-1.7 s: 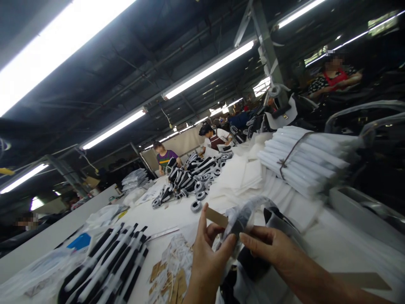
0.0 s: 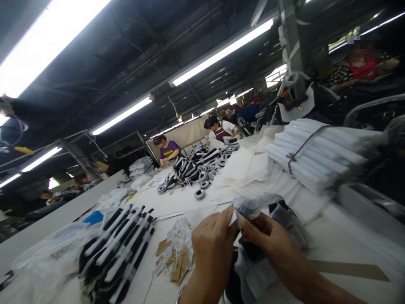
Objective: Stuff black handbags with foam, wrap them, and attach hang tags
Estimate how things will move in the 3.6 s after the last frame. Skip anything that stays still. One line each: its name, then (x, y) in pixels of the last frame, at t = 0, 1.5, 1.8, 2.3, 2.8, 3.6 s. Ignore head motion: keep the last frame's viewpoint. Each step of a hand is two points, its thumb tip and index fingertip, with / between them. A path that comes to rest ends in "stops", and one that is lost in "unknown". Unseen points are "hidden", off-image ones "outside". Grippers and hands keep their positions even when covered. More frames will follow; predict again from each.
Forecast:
foam-wrapped black handbag: (263, 258) (267, 243) (270, 243) (269, 242) (263, 248) (252, 260)
left hand: (233, 219)/(237, 210) (237, 220)/(223, 207) stops
right hand: (241, 219)/(235, 217) (350, 215)/(344, 205) outside outside outside (244, 226)/(249, 233)

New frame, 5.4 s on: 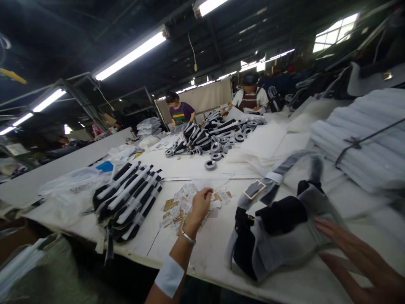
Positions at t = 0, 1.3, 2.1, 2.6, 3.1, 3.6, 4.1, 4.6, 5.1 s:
brown hang tag with string: (215, 198) (222, 195) (240, 218) (251, 213) (259, 230) (268, 224) (261, 227) (270, 218) (256, 200)
left hand: (213, 191)/(213, 191) (215, 149)/(213, 154) (237, 162)/(233, 166) (226, 174)/(217, 176) (234, 178)/(229, 180) (236, 177)/(234, 180) (242, 173)/(239, 176) (222, 176)/(221, 178) (218, 182)/(218, 185)
right hand: (322, 253)/(318, 225) (241, 183)/(233, 170) (239, 201)/(231, 198) (253, 201)/(245, 201) (253, 201)/(244, 197) (253, 199)/(245, 194) (246, 207)/(237, 205) (255, 192)/(252, 202) (242, 189)/(243, 197)

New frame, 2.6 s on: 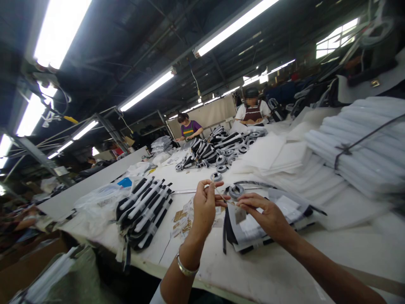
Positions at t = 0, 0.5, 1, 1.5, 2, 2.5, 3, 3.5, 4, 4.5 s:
foam-wrapped black handbag: (269, 218) (269, 218) (269, 218) (269, 218) (269, 218) (269, 218) (258, 218) (262, 225) (258, 224) (257, 225)
brown hang tag with string: (239, 215) (245, 228) (254, 224) (245, 225) (259, 220) (252, 207) (245, 201) (241, 205) (239, 210) (220, 212)
left hand: (216, 182)/(212, 185) (222, 185)/(220, 187) (222, 184)/(223, 187) (227, 181)/(227, 184) (218, 185)/(217, 187) (219, 191)/(219, 194) (225, 200)/(227, 201) (231, 200)/(233, 203) (222, 211)/(222, 216) (216, 214)/(219, 210)
right hand: (241, 205)/(237, 206) (242, 205)/(237, 203) (244, 204)/(240, 201) (234, 209)/(230, 209) (246, 198)/(246, 207) (239, 197)/(241, 204) (233, 194)/(237, 200) (228, 198)/(234, 205) (229, 206)/(229, 204) (222, 211)/(218, 212)

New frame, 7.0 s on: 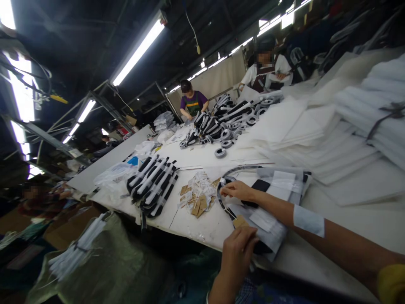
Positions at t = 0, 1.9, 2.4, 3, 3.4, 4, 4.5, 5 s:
foam-wrapped black handbag: (266, 207) hidden hidden hidden hidden hidden hidden (270, 197)
foam-wrapped black handbag: (139, 176) (139, 176) (145, 173) (144, 177) (139, 176) (142, 178) (134, 158) (178, 153)
brown hang tag with string: (241, 224) hidden hidden hidden hidden hidden hidden (230, 222)
left hand: (253, 236)/(258, 230) (140, 161)/(134, 158) (148, 171)/(145, 168) (150, 175)/(145, 168) (147, 175)/(144, 167) (143, 178)/(142, 168) (135, 169)/(135, 155) (178, 161)/(186, 151)

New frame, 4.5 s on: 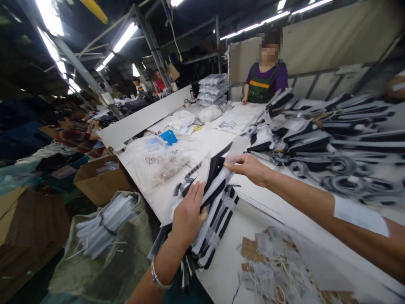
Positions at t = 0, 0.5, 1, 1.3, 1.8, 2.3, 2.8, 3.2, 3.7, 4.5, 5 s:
foam-wrapped black handbag: (202, 187) (313, 252) (315, 286) (317, 292) (313, 288) (313, 291) (323, 293) (309, 288) (311, 290) (317, 295) (315, 291)
left hand: (200, 207)/(204, 182) (328, 291)/(360, 280) outside outside (315, 255)/(310, 242) (330, 240)/(321, 231) (365, 276)/(358, 273) outside outside outside outside
right hand: (224, 165)/(225, 166) outside outside outside outside outside outside outside outside outside outside

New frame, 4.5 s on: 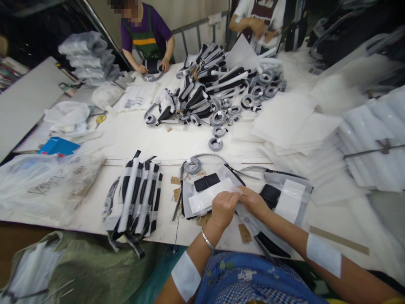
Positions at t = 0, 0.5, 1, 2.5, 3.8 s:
left hand: (237, 198)/(241, 196) (240, 206)/(242, 206) (232, 203)/(236, 193) (231, 204)/(237, 196) (230, 208)/(233, 192)
right hand: (238, 198)/(229, 194) (243, 198)/(233, 193) (257, 209)/(243, 203) (246, 210)/(235, 211) (225, 182)/(225, 175)

